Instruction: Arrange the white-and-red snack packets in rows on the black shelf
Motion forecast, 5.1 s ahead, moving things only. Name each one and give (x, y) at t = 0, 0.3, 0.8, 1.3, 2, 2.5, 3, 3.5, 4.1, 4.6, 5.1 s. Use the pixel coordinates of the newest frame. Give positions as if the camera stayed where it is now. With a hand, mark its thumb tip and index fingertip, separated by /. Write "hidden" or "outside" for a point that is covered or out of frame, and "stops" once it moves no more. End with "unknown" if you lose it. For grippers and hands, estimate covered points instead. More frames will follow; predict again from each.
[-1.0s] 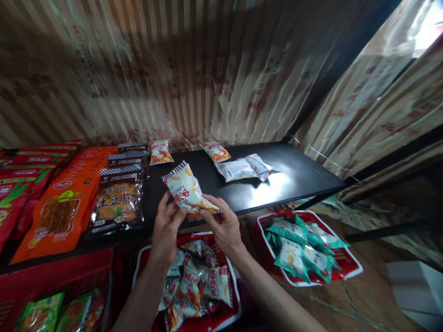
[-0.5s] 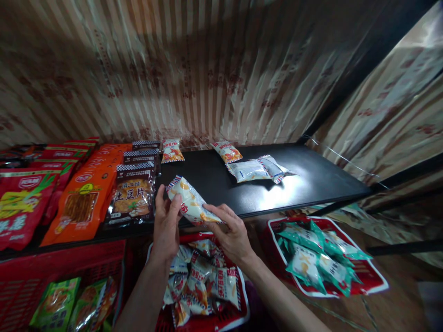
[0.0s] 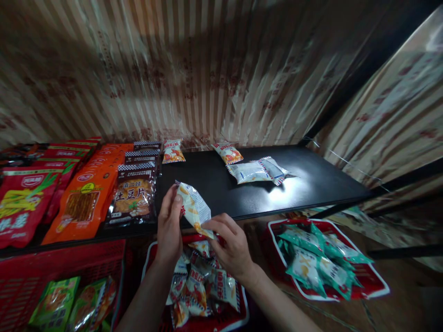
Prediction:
white-and-red snack packet: (195, 208) (196, 202) (187, 204) (186, 205) (186, 211) (189, 205) (189, 204) (184, 204) (189, 213) (194, 223) (196, 220)
left hand: (180, 196)/(180, 186) (185, 207)/(179, 197) (168, 204)/(172, 200) (170, 212)/(167, 197) (165, 209)/(161, 194) (170, 193)/(178, 195) (185, 197)/(181, 194) (179, 198)/(178, 195) (161, 193)/(166, 185) (175, 200)/(173, 201) (175, 198)/(173, 201)
right hand: (212, 232)/(202, 227) (211, 231)/(197, 231) (197, 245)/(190, 229) (201, 221)/(197, 230) (196, 229)/(198, 244) (198, 225)/(199, 239) (197, 226)/(197, 238) (207, 219)/(197, 218) (215, 217)/(206, 218) (219, 218)/(213, 216) (224, 215)/(217, 216)

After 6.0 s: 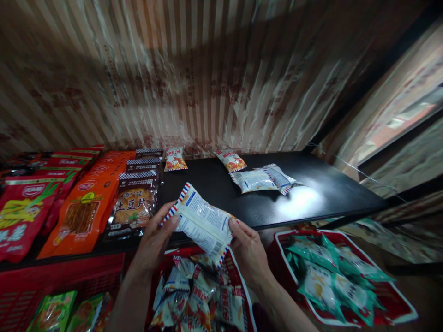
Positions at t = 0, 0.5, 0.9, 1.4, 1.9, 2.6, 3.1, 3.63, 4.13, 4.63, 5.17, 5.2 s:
white-and-red snack packet: (201, 222) (198, 223) (197, 222) (198, 223) (205, 214) (208, 205) (204, 207) (199, 205) (181, 167) (176, 162) stops
left hand: (179, 214)/(182, 204) (187, 222)/(190, 212) (186, 221)/(189, 214) (190, 216)/(193, 214) (192, 216)/(192, 201) (206, 220)/(197, 206) (200, 217)/(193, 206) (193, 218)/(185, 203) (175, 185)/(170, 171) (177, 180)/(177, 167) (180, 180)/(175, 170) (180, 181)/(174, 170)
right hand: (230, 220)/(220, 217) (228, 221)/(218, 217) (228, 220)/(218, 218) (228, 231)/(215, 217) (215, 241)/(218, 213) (226, 219)/(216, 214) (218, 219)/(210, 215) (214, 218)/(212, 207) (191, 177)/(192, 171) (183, 172)/(183, 167) (187, 174)/(187, 170) (188, 173)/(187, 170)

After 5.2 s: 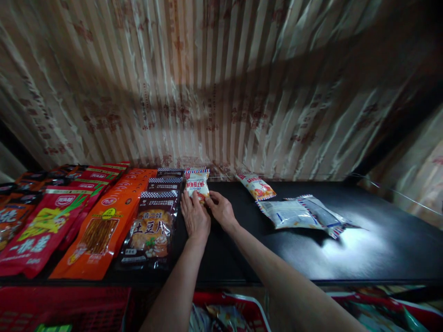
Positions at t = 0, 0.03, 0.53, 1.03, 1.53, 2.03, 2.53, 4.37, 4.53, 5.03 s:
right hand: (208, 198)/(207, 194) (209, 197)/(208, 193) (209, 184)/(209, 181) (207, 181)/(205, 179) (207, 177)/(205, 177) (206, 171)/(207, 170) (205, 168)/(203, 173) (207, 174)/(207, 172) stops

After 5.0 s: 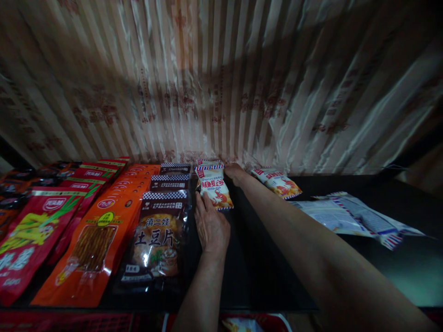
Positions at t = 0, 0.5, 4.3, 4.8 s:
right hand: (217, 168)/(217, 168) (221, 185)/(228, 180) unknown

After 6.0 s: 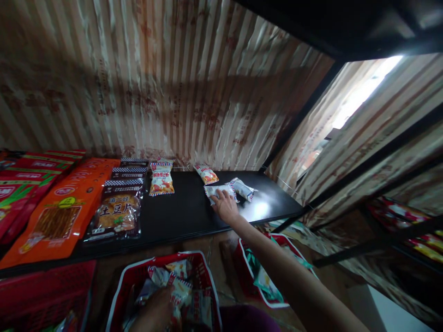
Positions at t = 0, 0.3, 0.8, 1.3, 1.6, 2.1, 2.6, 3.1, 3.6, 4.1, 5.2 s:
white-and-red snack packet: (219, 194) (209, 201) (192, 224) (192, 233) (199, 226) (197, 219) (187, 215) (191, 215) (185, 217) (182, 219) (191, 221)
right hand: (215, 206)/(210, 198) (209, 204)/(212, 189) (200, 240)/(196, 215) (214, 227)/(201, 230) (222, 218)/(210, 218) (218, 216)/(212, 216) (213, 218)/(206, 213) (205, 222)/(201, 221) (197, 228)/(195, 227) (193, 231)/(191, 230) (205, 218)/(199, 218)

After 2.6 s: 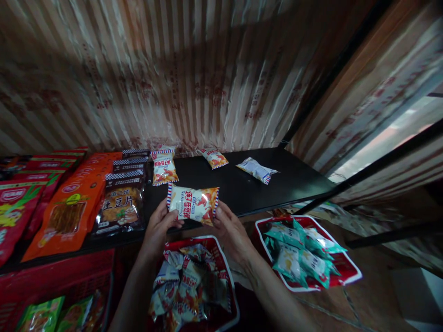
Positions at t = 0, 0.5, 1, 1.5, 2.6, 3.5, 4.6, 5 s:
left hand: (179, 211)/(177, 198) (179, 204)/(181, 199) (170, 195)/(175, 192) (162, 195)/(160, 188) (189, 207)/(186, 197) (192, 214)/(185, 199) (189, 209)/(184, 207) (187, 210)/(183, 203)
right hand: (216, 208)/(211, 202) (209, 212)/(205, 211) (200, 219)/(199, 218) (196, 223)/(195, 220) (208, 208)/(203, 207) (207, 209)/(203, 205) (199, 218)/(199, 204) (200, 217)/(203, 201)

